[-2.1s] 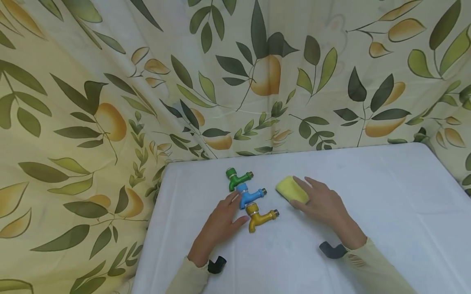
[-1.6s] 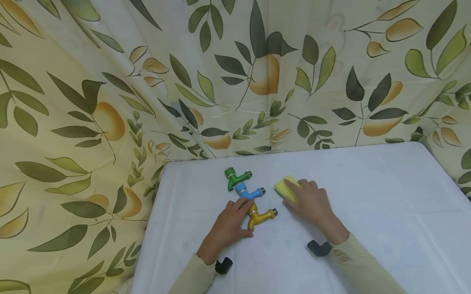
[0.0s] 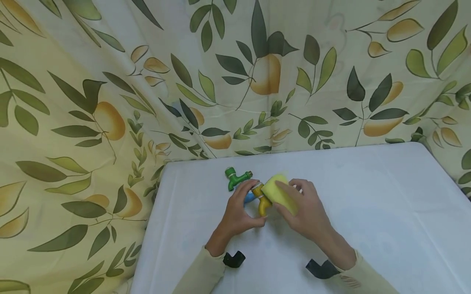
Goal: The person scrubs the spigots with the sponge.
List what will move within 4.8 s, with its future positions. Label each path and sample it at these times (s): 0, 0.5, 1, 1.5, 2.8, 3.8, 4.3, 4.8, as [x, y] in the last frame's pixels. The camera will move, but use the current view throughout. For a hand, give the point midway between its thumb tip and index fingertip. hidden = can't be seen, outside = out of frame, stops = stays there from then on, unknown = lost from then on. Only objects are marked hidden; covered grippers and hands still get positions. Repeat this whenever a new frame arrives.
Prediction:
yellow spigot: [263, 202] [267, 200] [264, 203] [264, 199] [266, 212] [270, 195] [265, 199] [265, 195]

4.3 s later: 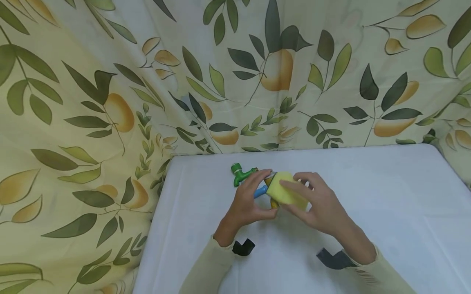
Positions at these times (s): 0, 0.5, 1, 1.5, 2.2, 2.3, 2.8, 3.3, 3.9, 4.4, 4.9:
yellow sponge: [287, 190] [292, 192] [291, 194] [295, 186] [291, 193] [296, 185] [291, 198] [289, 200] [290, 199] [292, 192] [288, 204]
right hand: [292, 193] [299, 193] [297, 195] [297, 191] [295, 194] [297, 193] [295, 199] [293, 203] stops

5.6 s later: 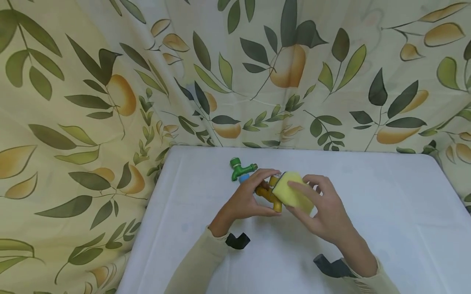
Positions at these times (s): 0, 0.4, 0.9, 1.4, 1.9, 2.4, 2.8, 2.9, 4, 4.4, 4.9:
left hand: [288, 193] [287, 189] [287, 188] [279, 192] [277, 190] [278, 187] [280, 189] [280, 189] [278, 187] [280, 186] [276, 181]
right hand: [295, 201] [296, 196] [294, 193] [300, 189] [298, 188] [295, 190] [295, 189] [296, 189] [295, 194] [292, 198] [300, 190]

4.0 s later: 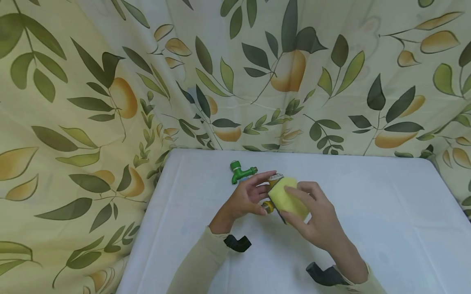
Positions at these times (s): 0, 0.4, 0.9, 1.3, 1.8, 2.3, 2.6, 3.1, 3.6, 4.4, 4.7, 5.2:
yellow sponge: [288, 199] [288, 199] [293, 194] [304, 187] [293, 192] [295, 191] [295, 192] [296, 194] [296, 190] [301, 189] [297, 192] [296, 191]
yellow spigot: [270, 203] [270, 200] [273, 192] [273, 181] [274, 180] [273, 182] [272, 181] [277, 193] [279, 194] [274, 198] [273, 200] [274, 202]
left hand: [279, 190] [281, 189] [277, 184] [270, 174] [276, 177] [274, 177] [272, 178] [280, 183] [284, 187] [288, 201] stops
right hand: [295, 196] [293, 200] [300, 193] [306, 188] [297, 192] [301, 189] [305, 188] [302, 192] [304, 188] [303, 191] stops

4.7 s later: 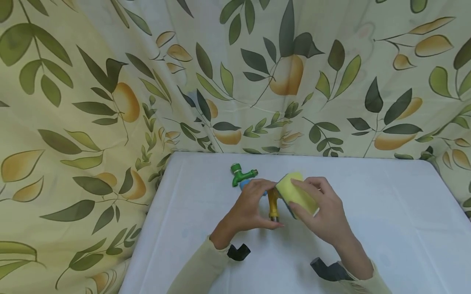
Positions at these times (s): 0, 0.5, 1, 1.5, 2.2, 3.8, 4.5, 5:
yellow spigot: [273, 202] [274, 204] [279, 203] [273, 195] [275, 193] [269, 189] [280, 207] [283, 200]
left hand: [288, 205] [291, 204] [287, 192] [285, 194] [287, 190] [281, 189] [294, 213] [289, 205]

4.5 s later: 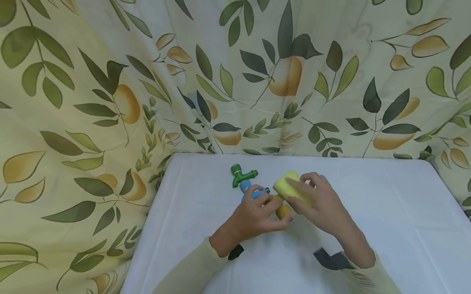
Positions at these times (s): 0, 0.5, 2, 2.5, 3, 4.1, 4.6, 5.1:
yellow sponge: [293, 189] [300, 186] hidden [305, 188] [314, 192] [314, 195] stops
yellow spigot: [280, 207] [282, 200] [266, 194] [268, 195] [264, 205] [261, 215] stops
left hand: [294, 212] [289, 205] [274, 183] [270, 185] [268, 194] [265, 206] [256, 192] [254, 192]

